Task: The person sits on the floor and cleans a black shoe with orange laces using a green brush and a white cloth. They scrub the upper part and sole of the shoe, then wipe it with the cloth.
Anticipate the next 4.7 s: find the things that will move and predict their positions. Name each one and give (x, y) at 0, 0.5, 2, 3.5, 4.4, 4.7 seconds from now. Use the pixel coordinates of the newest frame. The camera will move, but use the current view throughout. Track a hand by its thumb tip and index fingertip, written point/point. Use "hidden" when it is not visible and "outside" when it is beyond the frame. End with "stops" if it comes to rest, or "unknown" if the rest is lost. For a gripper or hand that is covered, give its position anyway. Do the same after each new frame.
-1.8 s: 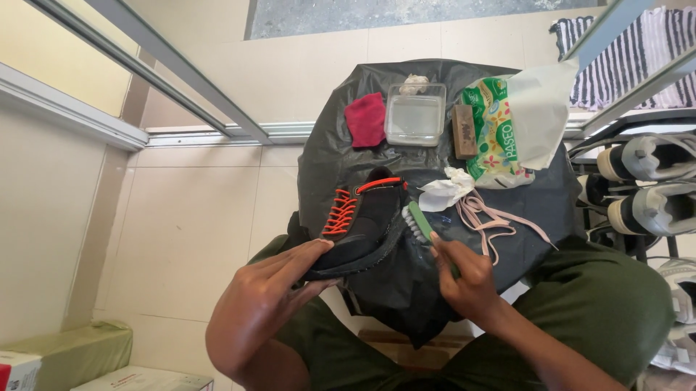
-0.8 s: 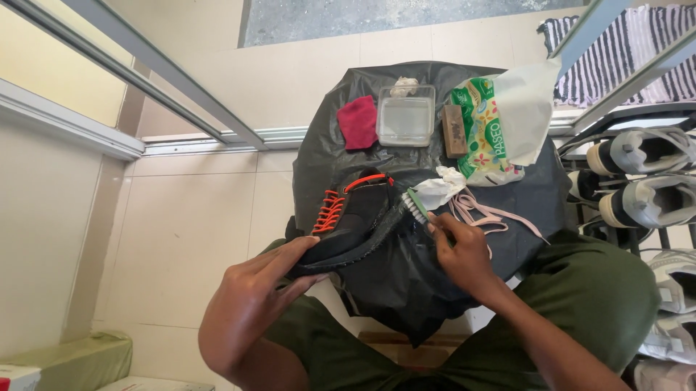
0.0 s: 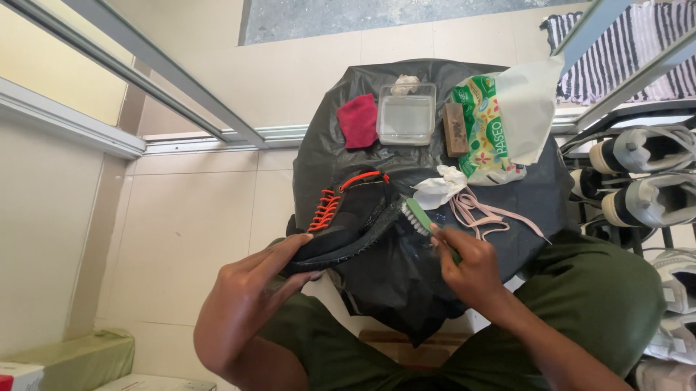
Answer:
right hand: (440, 244)/(436, 234) (436, 250)/(430, 235) (433, 247)/(430, 238) (431, 227)/(431, 223) (435, 234)/(433, 225) (430, 238)/(428, 228)

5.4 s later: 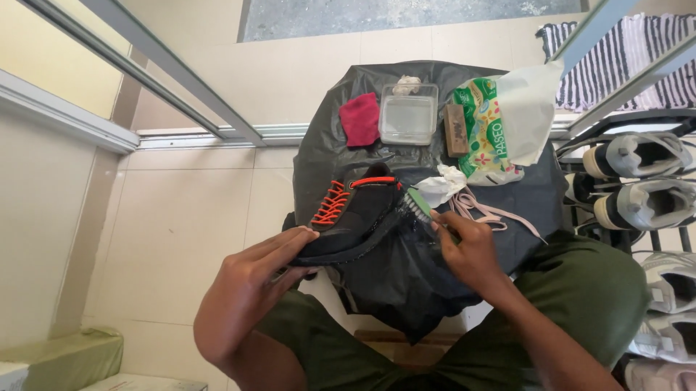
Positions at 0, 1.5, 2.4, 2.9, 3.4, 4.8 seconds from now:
green scrub brush: (427, 213) (425, 216) (422, 215) (418, 231) (425, 224) (421, 232)
right hand: (438, 228)/(438, 223) (435, 231)/(436, 226) (429, 228)/(430, 227) (426, 251)/(424, 242) (433, 244)/(431, 236) (432, 257)/(427, 247)

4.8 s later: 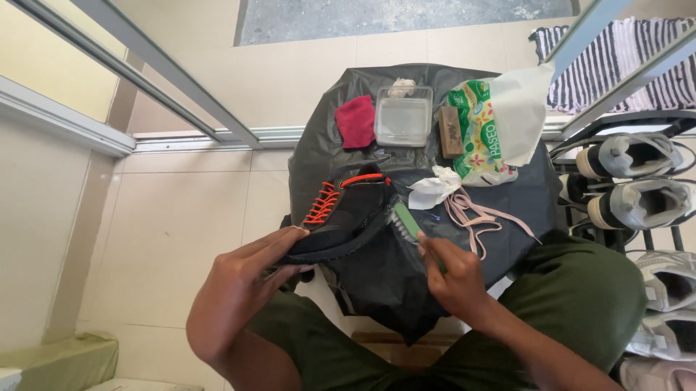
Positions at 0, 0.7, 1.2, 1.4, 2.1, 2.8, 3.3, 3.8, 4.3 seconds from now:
green scrub brush: (414, 230) (393, 252) (398, 246) (389, 253) (401, 224) (396, 237) (396, 239) (424, 167) (384, 161)
left hand: (298, 277)/(303, 229) (305, 277)/(306, 233) (306, 278)/(309, 231) (304, 279)/(309, 232) (304, 277)/(307, 230) (303, 277)/(306, 232) (304, 276)/(306, 230) (305, 270)/(305, 228) (289, 252)/(291, 215)
right hand: (425, 255)/(421, 245) (404, 275)/(399, 258) (407, 269)/(403, 256) (402, 280)/(395, 263) (411, 246)/(406, 234) (404, 262)/(398, 244) (409, 260)/(403, 246) (419, 190)/(410, 179) (391, 183)/(390, 177)

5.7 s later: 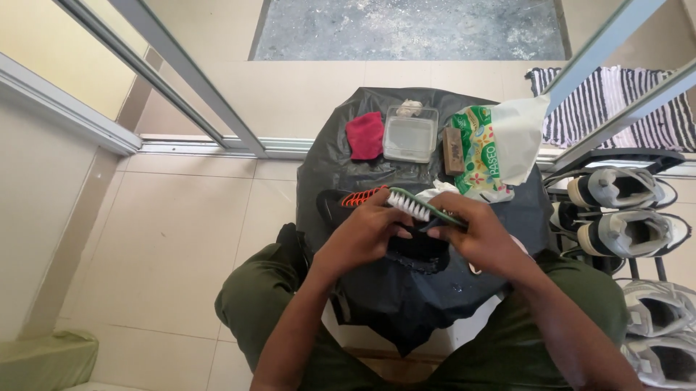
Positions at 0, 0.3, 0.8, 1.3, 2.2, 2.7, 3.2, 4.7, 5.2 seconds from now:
black shoe with orange laces: (391, 230) (403, 232) (387, 235) (370, 232) (363, 229) (364, 228) (358, 230) (350, 229) (348, 231)
green scrub brush: (423, 209) (439, 197) (470, 190) (445, 268) (448, 249) (446, 251) (446, 256) (445, 245) (444, 243)
left hand: (406, 229)/(406, 227) (395, 230)/(396, 229) (396, 240)/(385, 232) (394, 224)/(381, 222) (394, 220)/(377, 221) (396, 217)/(381, 220) (392, 216)/(376, 222) (390, 204)/(379, 213) (388, 209)/(376, 222)
right hand: (429, 233)/(426, 214) (437, 237)/(428, 219) (498, 195)/(471, 201) (465, 269)/(470, 256) (463, 252)/(470, 250) (458, 255)/(473, 252) (458, 258)/(473, 257) (457, 235)/(473, 251) (450, 235)/(473, 249)

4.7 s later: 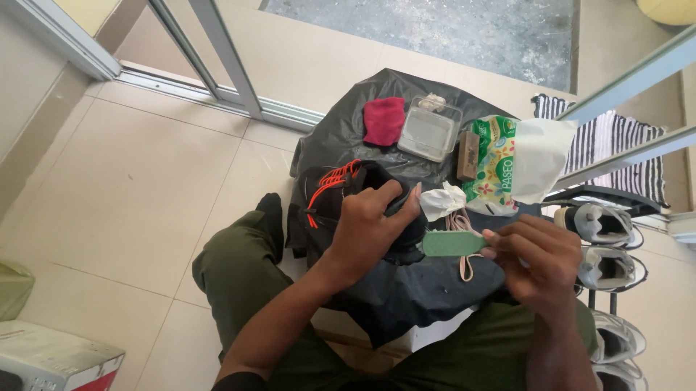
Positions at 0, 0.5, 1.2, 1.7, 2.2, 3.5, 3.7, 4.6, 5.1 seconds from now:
black shoe with orange laces: (372, 209) (370, 211) (393, 219) (395, 221) (394, 219) (389, 218) (372, 210) (338, 209) (344, 207)
green scrub brush: (465, 243) (453, 244) (454, 259) (464, 256) (476, 256) (511, 236) (493, 221) (419, 191) (409, 202)
left hand: (422, 191)/(405, 198) (420, 196)/(401, 207) (422, 202)/(399, 221) (404, 197)/(383, 223) (399, 204)/(372, 229) (346, 193)/(340, 213) (322, 192)/(317, 214) (297, 192)/(293, 218) (315, 185)/(311, 207)
right hand: (481, 235)/(492, 254) (474, 234)/(492, 251) (465, 247)/(476, 252) (466, 249)/(480, 252) (466, 251)/(478, 251) (466, 234)/(478, 239) (474, 220)/(487, 224) (419, 202)/(420, 180) (426, 203)/(424, 191)

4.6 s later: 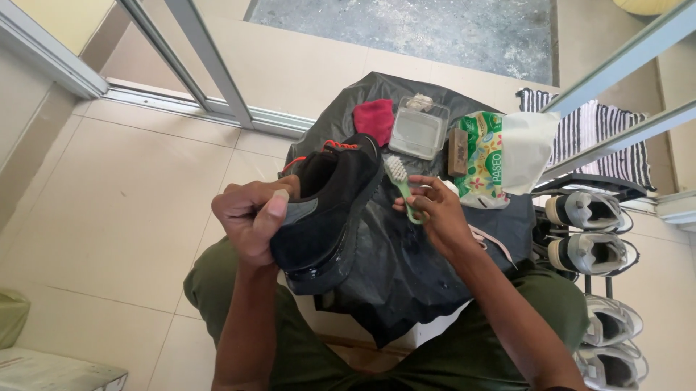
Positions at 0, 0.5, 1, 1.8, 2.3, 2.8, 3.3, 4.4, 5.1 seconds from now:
black shoe with orange laces: (328, 211) (335, 209) (337, 207) (348, 202) (360, 199) stops
green scrub brush: (403, 188) (394, 199) (394, 199) (394, 199) hidden hidden hidden hidden hidden
crumpled white cloth: (448, 189) (429, 195) (451, 185) (438, 169) (424, 168) (397, 194) (392, 217) (408, 186) (429, 191)
left hand: (288, 196)/(285, 222) (305, 188)/(303, 211) (299, 187)/(297, 210) (295, 194)/(294, 216) (317, 206)/(312, 228) (334, 212)/(323, 231) (335, 209)/(326, 229) (324, 206)/(317, 229) (319, 212)/(315, 230)
right hand: (409, 200)/(410, 179) (417, 201)/(415, 189) (445, 188)/(448, 175) (437, 183)/(429, 168) (425, 182)/(428, 163) (405, 206)/(400, 192) (402, 235)/(396, 218) (418, 203)/(425, 184) (429, 215)/(429, 194)

